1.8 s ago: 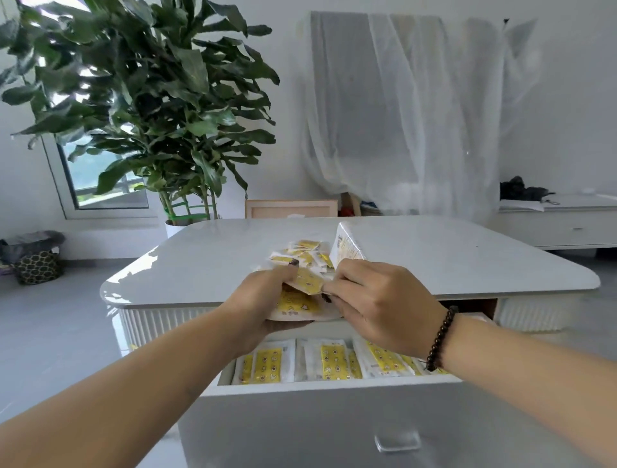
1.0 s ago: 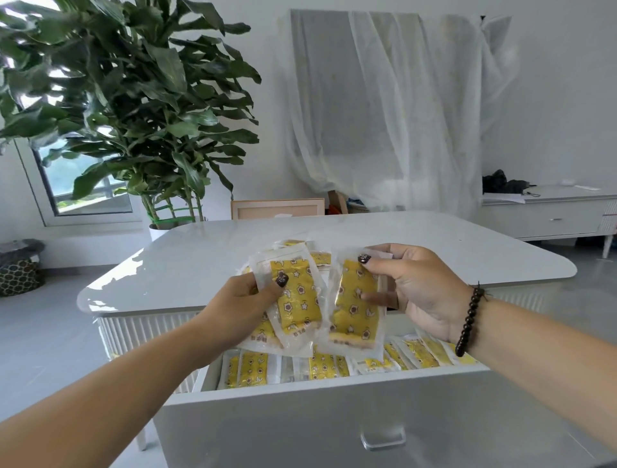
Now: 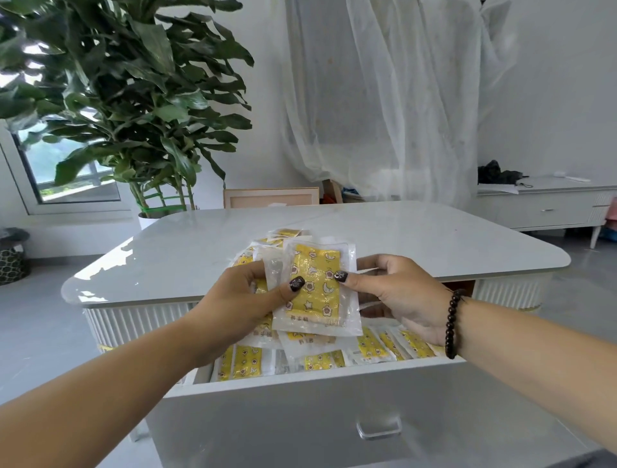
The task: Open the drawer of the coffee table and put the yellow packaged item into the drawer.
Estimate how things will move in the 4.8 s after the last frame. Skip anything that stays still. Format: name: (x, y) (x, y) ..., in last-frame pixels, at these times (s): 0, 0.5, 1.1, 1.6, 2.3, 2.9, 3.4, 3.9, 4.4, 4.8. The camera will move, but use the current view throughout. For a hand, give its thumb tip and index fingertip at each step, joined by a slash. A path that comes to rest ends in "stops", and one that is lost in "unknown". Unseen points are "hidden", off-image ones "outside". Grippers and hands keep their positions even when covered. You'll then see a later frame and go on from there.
yellow patterned packet bunch: (273, 314) (286, 280) (305, 315) (306, 353) (303, 357) (317, 334) (332, 348) (334, 351) stops
yellow patterned packet: (316, 286) (325, 277) (401, 320) (386, 341) (386, 346) (391, 352) stops
left hand: (302, 286)/(307, 279) (317, 290)/(314, 274) (316, 323)/(322, 291) (315, 360)/(323, 329) (312, 363)/(319, 337) (322, 334)/(316, 298) (321, 346)/(309, 331) (324, 339)/(314, 323) (311, 318)/(315, 320) (273, 280)/(275, 275)
right hand: (334, 281)/(342, 272) (336, 274)/(335, 265) (408, 321)/(408, 315) (391, 331)/(397, 324) (397, 365)/(368, 337) (346, 316)/(346, 320) (332, 338)/(348, 339) (337, 336)/(358, 336) (348, 320)/(356, 323) (348, 274)/(349, 277)

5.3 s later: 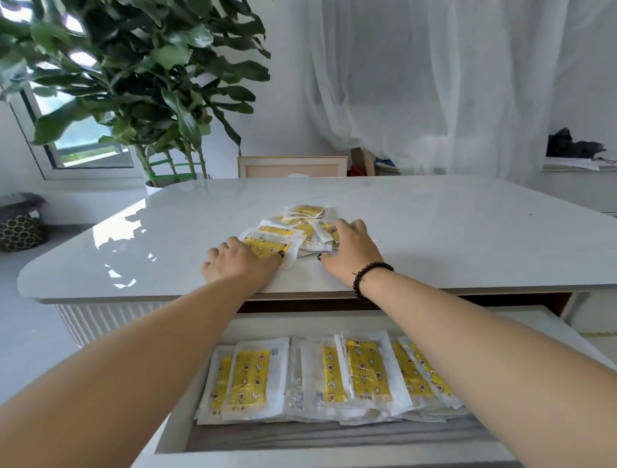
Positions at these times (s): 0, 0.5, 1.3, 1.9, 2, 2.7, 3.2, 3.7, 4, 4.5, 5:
yellow patterned packet: (265, 248) (227, 228) (256, 235) (218, 227) (198, 229) (201, 225) (213, 221) (227, 237) (246, 227) (255, 313) (273, 377)
yellow patterned packet: hidden (303, 249) (315, 226) (215, 220) (196, 225) (199, 222) (212, 219) (227, 236) (246, 226) (256, 307) (292, 357)
yellow patterned packet bunch: hidden hidden hidden (260, 241) (260, 241) (265, 251) (323, 224) (331, 223) (335, 219) (381, 365) (378, 259)
left hand: (277, 250)/(236, 244) (246, 239)/(207, 226) (258, 244)/(231, 218) (223, 235)/(211, 228) (207, 237)/(193, 229) (199, 237)/(188, 225) (212, 233)/(199, 220) (221, 244)/(227, 216) (238, 230)/(255, 216) (258, 301)/(287, 310) (284, 359)/(277, 368)
right hand: (326, 252)/(329, 229) (319, 242)/(310, 242) (318, 238)/(337, 220) (306, 216)/(304, 217) (305, 215)/(306, 211) (258, 259)/(278, 228) (304, 227)/(325, 233) (321, 239)/(330, 245) (327, 243)/(336, 237) (366, 405)/(380, 334) (350, 262)/(345, 253)

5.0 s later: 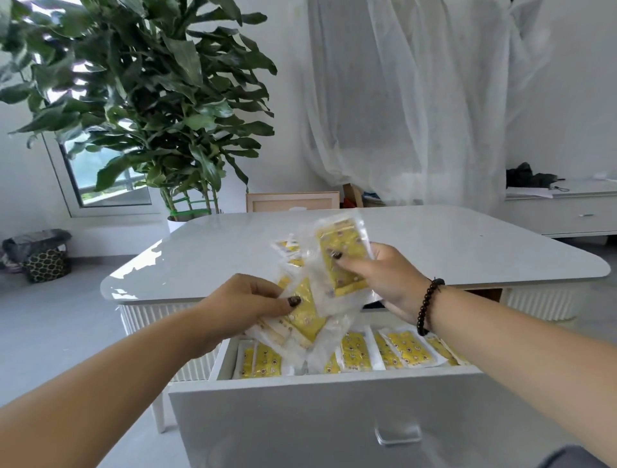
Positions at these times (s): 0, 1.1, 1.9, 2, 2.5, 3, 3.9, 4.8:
yellow patterned packet: (294, 314) (309, 340) (349, 314) (373, 314) (365, 323) (361, 324) (298, 332) (294, 355)
yellow patterned packet bunch: (343, 256) (339, 307) (433, 316) (444, 319) (439, 335) (434, 336) (418, 330) (418, 330)
left hand: (299, 305)/(295, 315) (325, 315)/(333, 326) (349, 324)/(361, 320) (364, 329)/(377, 326) (360, 334)/(374, 330) (351, 333)/(369, 331) (285, 337)/(290, 322) (292, 346)/(278, 350)
right hand: (331, 260)/(330, 257) (336, 290)/(347, 296) (425, 315)/(441, 319) (438, 318)/(454, 319) (434, 339)/(448, 340) (430, 332)/(454, 337) (313, 327)/(314, 333) (312, 344)/(322, 346)

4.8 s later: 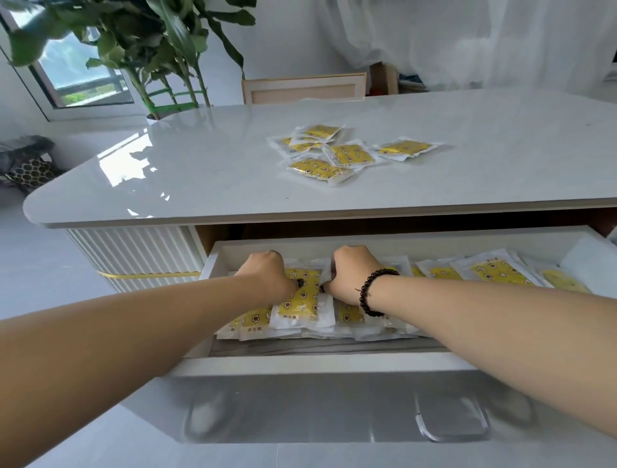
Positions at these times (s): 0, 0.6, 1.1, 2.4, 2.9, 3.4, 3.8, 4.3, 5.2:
yellow patterned packet: (317, 169) (317, 169) (317, 169) (313, 155) (303, 139) (295, 143) (258, 136) (246, 138) (250, 143)
yellow patterned packet: (405, 148) (405, 148) (392, 150) (357, 158) (339, 171) (319, 164) (266, 130) (254, 137) (260, 140)
yellow patterned packet: (351, 154) (351, 154) (351, 154) hidden hidden hidden (337, 154) (325, 150) (308, 144)
left hand: (298, 282)/(278, 288) (302, 180)/(289, 215) (307, 166)/(283, 159) (313, 163)/(297, 163) (315, 153)/(301, 139) (311, 144)/(311, 145) (271, 138)/(259, 138) (248, 148)/(248, 124) (245, 149)/(254, 125)
right hand: (325, 280)/(340, 285) (386, 228)/(389, 235) (397, 164)/(395, 154) (377, 156)/(362, 151) (340, 170)/(328, 152) (353, 160)/(324, 124) (336, 154)/(353, 115) (346, 162)/(323, 133) (323, 135)/(318, 136)

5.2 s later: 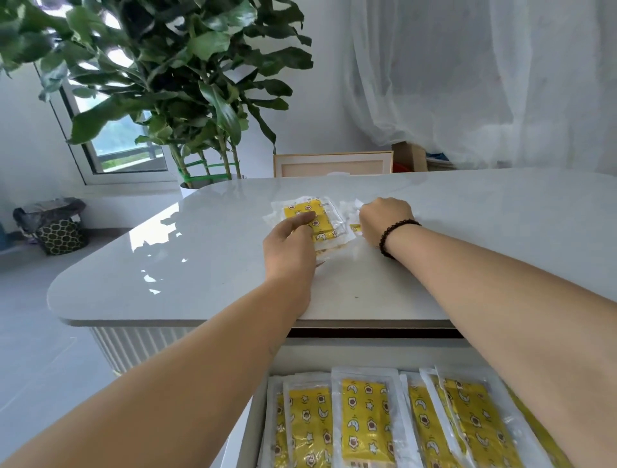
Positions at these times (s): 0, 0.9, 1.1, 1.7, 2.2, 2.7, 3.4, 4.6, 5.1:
yellow patterned packet: (310, 230) (422, 261) (483, 406) outside hidden (552, 446) (523, 451) outside (605, 420)
yellow patterned packet: (310, 220) (411, 245) (447, 362) hidden hidden hidden hidden hidden hidden
yellow patterned packet: (357, 224) (548, 118) hidden hidden hidden outside outside outside outside
left hand: (303, 235)/(316, 210) (364, 155)/(433, 241) (432, 282)/(531, 307) (389, 300)/(473, 325) (507, 270)/outside (515, 295)/(577, 356) (559, 417)/(580, 448) (591, 431)/outside (576, 429)/(615, 424)
right hand: (377, 217)/(369, 216) (522, 196)/(538, 213) unknown

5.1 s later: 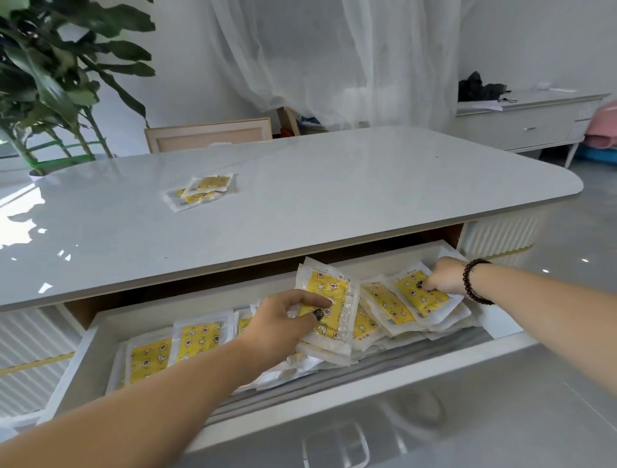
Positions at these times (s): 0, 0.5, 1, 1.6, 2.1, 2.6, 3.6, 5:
yellow patterned packet: (323, 305) (314, 294) (337, 313) (242, 329) (162, 347) (162, 354) (151, 358) (151, 358)
small stack of yellow packets: (202, 190) (202, 190) (202, 190) (202, 190) (202, 190) (202, 190) (202, 190) (208, 245)
left hand: (315, 316)/(332, 306) (305, 294)/(311, 284) (332, 328)/(320, 285) (229, 348)/(242, 328) (160, 357)/(152, 346) (158, 357)/(133, 346) (151, 224)/(150, 213) (94, 261)/(104, 256)
right hand: (422, 288)/(437, 287) (413, 261)/(413, 262) (340, 301)/(347, 294) (272, 316)/(278, 314) (172, 344)/(186, 337) (181, 337)/(194, 331) (219, 215)/(213, 207) (220, 258)/(190, 252)

